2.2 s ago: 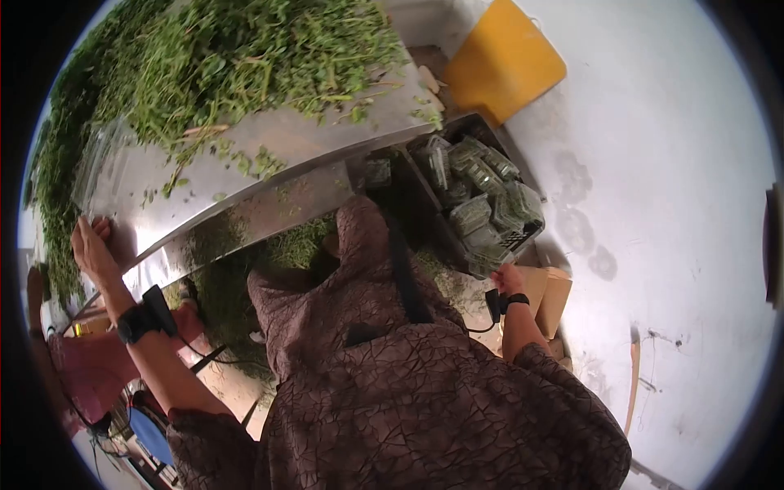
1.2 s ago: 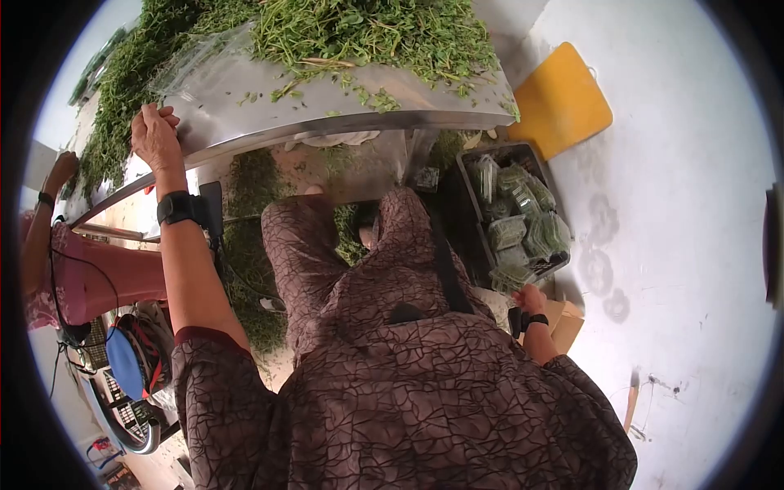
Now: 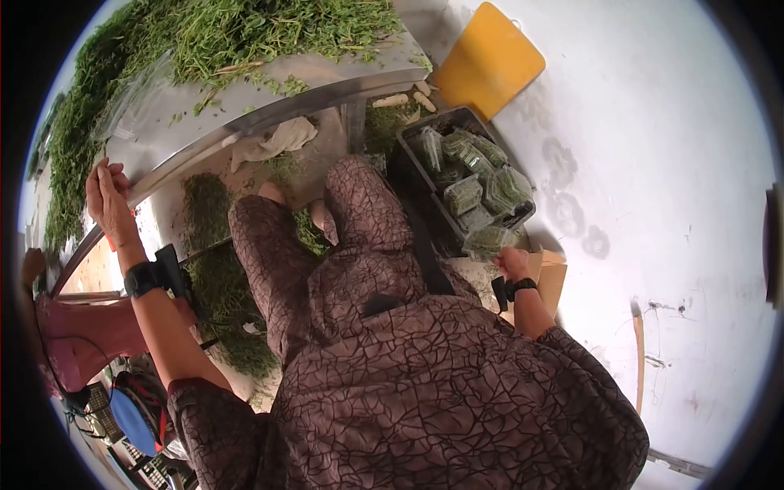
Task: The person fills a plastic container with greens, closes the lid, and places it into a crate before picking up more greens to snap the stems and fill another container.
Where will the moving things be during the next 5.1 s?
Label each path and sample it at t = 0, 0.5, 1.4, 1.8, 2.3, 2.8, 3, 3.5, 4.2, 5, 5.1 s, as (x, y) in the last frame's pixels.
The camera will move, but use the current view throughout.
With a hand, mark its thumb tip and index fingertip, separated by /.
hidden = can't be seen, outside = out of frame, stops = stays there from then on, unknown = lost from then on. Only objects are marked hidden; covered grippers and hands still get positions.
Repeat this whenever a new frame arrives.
closed plastic container of greens: (489, 241) (488, 201) (453, 132) (449, 133) hidden hidden hidden hidden hidden hidden hidden
open clear plastic clamshell container: (137, 109) (137, 109) (137, 109) (137, 109) (137, 109) (137, 109) (137, 109) (137, 109) (137, 109) (120, 113) (118, 119)
left hand: (101, 167)/(108, 156) (219, 194)/(226, 193) (259, 204)/(257, 204) (261, 202)/(259, 202) (271, 199)/(269, 197) (227, 246)/(237, 248) (254, 308)/(264, 309) (278, 250)/(283, 244) (285, 366)/(294, 370) (131, 161)/(123, 136) (131, 162)/(125, 139)
right hand: (500, 250)/(498, 253) (503, 218)/(498, 223) (466, 137)/(464, 141) (457, 136)/(454, 139) (448, 178)/(443, 181) (463, 136)/(456, 137) (459, 133)/(452, 136) (463, 135)/(456, 139) (459, 88)/(451, 91) (358, 53)/(355, 65) (357, 51)/(355, 65)

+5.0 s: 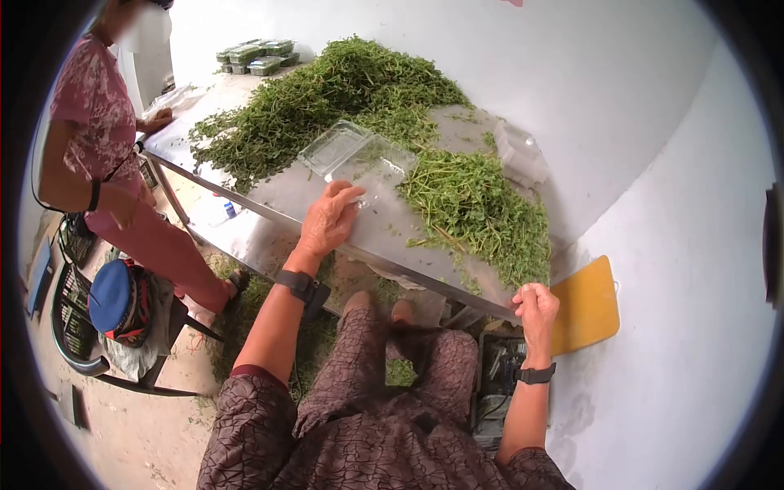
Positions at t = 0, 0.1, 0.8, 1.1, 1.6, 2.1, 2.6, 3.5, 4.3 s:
open clear plastic clamshell container: (359, 159) (354, 162) (359, 166) (357, 170) (359, 177) (360, 179) (354, 178) stops
thin green stem: hidden hidden hidden hidden hidden (447, 239) (448, 239) (371, 193) (371, 193)
left hand: (350, 209)/(362, 189) (350, 210)/(361, 192) (351, 204)/(356, 182) (354, 212)/(360, 198) (366, 206)/(374, 195) (363, 211)/(370, 202) (363, 214)/(369, 205) (363, 210)/(361, 188) (365, 212)/(366, 199)
right hand: (524, 287)/(517, 292) (524, 285)/(517, 292) (523, 288)/(518, 293) (524, 288)/(517, 294) (522, 289)/(517, 291) (462, 250)/(466, 250) (463, 242)/(466, 246) (428, 208)/(424, 212) (430, 231)/(438, 234)

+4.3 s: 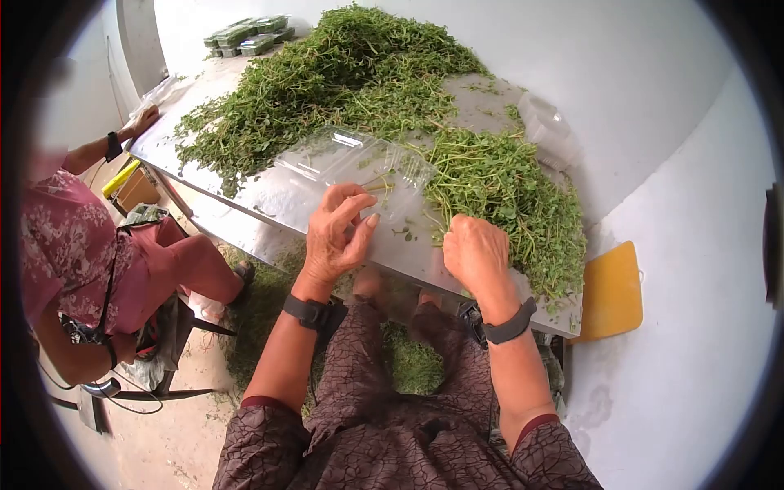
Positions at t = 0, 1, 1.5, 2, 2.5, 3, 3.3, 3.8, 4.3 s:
open clear plastic clamshell container: (356, 170) (352, 170) (348, 171) (343, 170) (357, 161) (372, 178) (378, 176) (380, 174) (385, 172)
small bunch of leafy greens: (446, 218) (542, 137) (501, 81) (380, 193) (380, 193) (380, 193) (380, 193) (393, 195) (395, 197)
left hand: (372, 219)/(373, 202) (371, 219)/(372, 202) (369, 222)/(372, 203) (370, 223)/(363, 195) (383, 223)/(370, 188) (375, 241)/(362, 226) (367, 231)/(368, 208) (397, 218)/(378, 226) (396, 215)/(391, 197)
right hand: (451, 235)/(461, 238) (536, 152)/(534, 152) (507, 78)/(502, 85) (447, 182)/(438, 184) (436, 242)/(427, 242) (436, 248)/(429, 245) stops

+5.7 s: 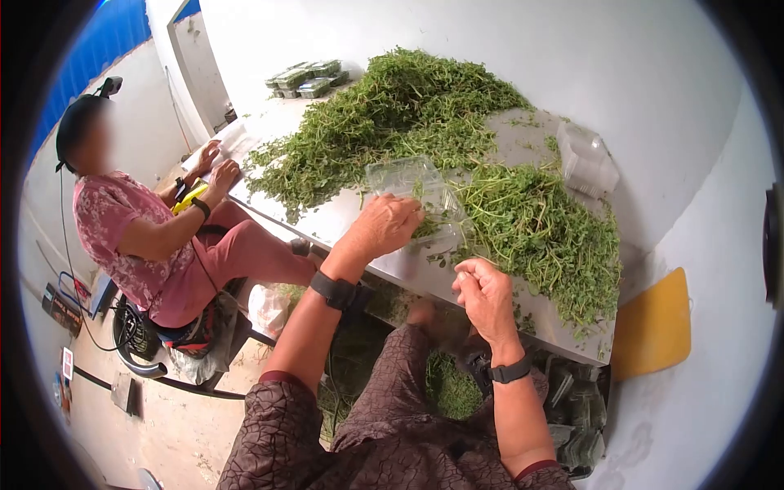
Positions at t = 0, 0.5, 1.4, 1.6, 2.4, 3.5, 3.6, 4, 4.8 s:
small bunch of leafy greens: (425, 224) (422, 226) (422, 225) (422, 225) (408, 226) (415, 225) stops
left hand: (417, 214)/(416, 211) (417, 205)/(413, 204) (406, 249)/(408, 235) (412, 241)/(402, 242) (459, 237)/(458, 225) (419, 253)/(417, 235) (418, 254)/(416, 236) (396, 246)/(392, 217) (387, 246)/(386, 227)
right hand: (464, 276)/(455, 271) (462, 275)/(455, 270) (461, 275)/(454, 269) (461, 275)/(454, 270) (460, 275)/(456, 272) (462, 276)/(455, 271) (461, 276)/(454, 271) (462, 275)/(454, 270) (487, 261)/(483, 249)

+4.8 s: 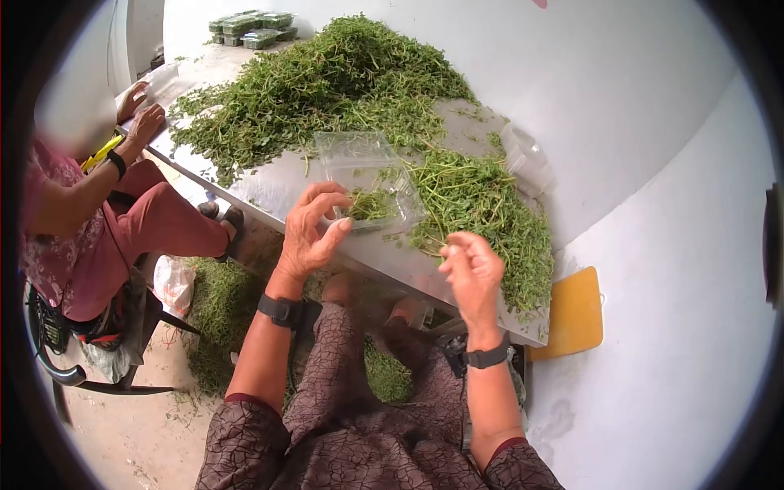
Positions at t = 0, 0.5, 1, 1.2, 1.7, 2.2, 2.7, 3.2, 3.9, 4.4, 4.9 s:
branching leafy green sprigs: hidden (472, 180) (526, 189) (541, 203) (528, 281) (449, 313) (418, 323) (409, 348) (419, 375) (423, 368) (395, 356)
left hand: (351, 223)/(347, 201) (353, 224)/(344, 190) (351, 223)/(337, 183) (348, 219)/(334, 180) (445, 305)/(461, 310) (462, 330)/(467, 324) (448, 337)/(445, 341) (432, 352)/(433, 347) (412, 384)/(397, 385) (415, 380)/(403, 386) (382, 355)/(376, 357)
right hand: (452, 248)/(448, 235) (476, 189)/(475, 175) (537, 184)/(526, 177) (560, 203)/(550, 192) (569, 277)/(556, 270) (527, 322)/(511, 315) (500, 361)/(530, 321) (443, 373)/(452, 354) (427, 392)/(429, 392) (425, 386)/(431, 387) (526, 233)/(513, 231)

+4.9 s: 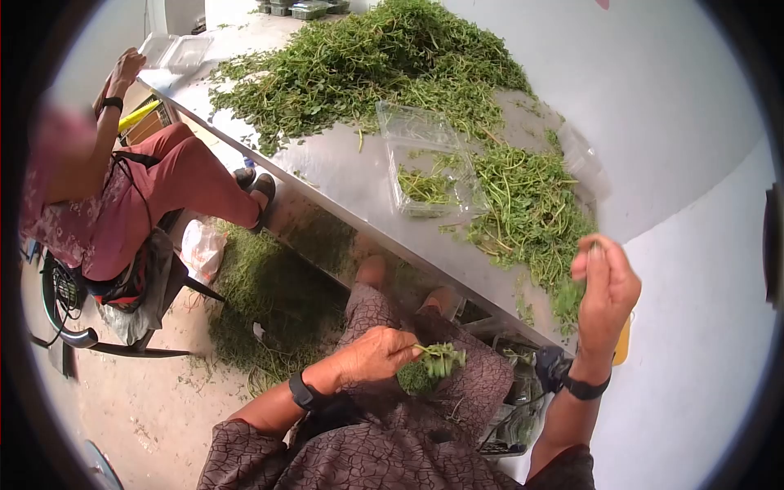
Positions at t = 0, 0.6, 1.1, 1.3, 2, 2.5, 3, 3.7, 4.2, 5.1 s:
branching leafy green sprigs: (430, 353) (418, 346) (423, 377) (423, 378) (430, 331) (436, 351) (413, 172) (439, 174) stops
left hand: (420, 353)/(412, 353) (415, 350)/(402, 351) (423, 381)/(414, 381) (425, 390)/(414, 387) (424, 339)/(442, 337) (439, 358)/(453, 355) (439, 188)/(445, 184) (432, 331)/(439, 324) (424, 338)/(422, 335) (419, 327)/(420, 325)
right hand: (596, 248)/(581, 243) (425, 327)/(424, 301) (436, 387)/(434, 375) (435, 387)/(437, 384) (503, 346)/(492, 347) (459, 351)/(448, 351) (481, 364)/(471, 366) (484, 371)/(480, 370) (572, 270)/(576, 245) (600, 226)/(590, 224)

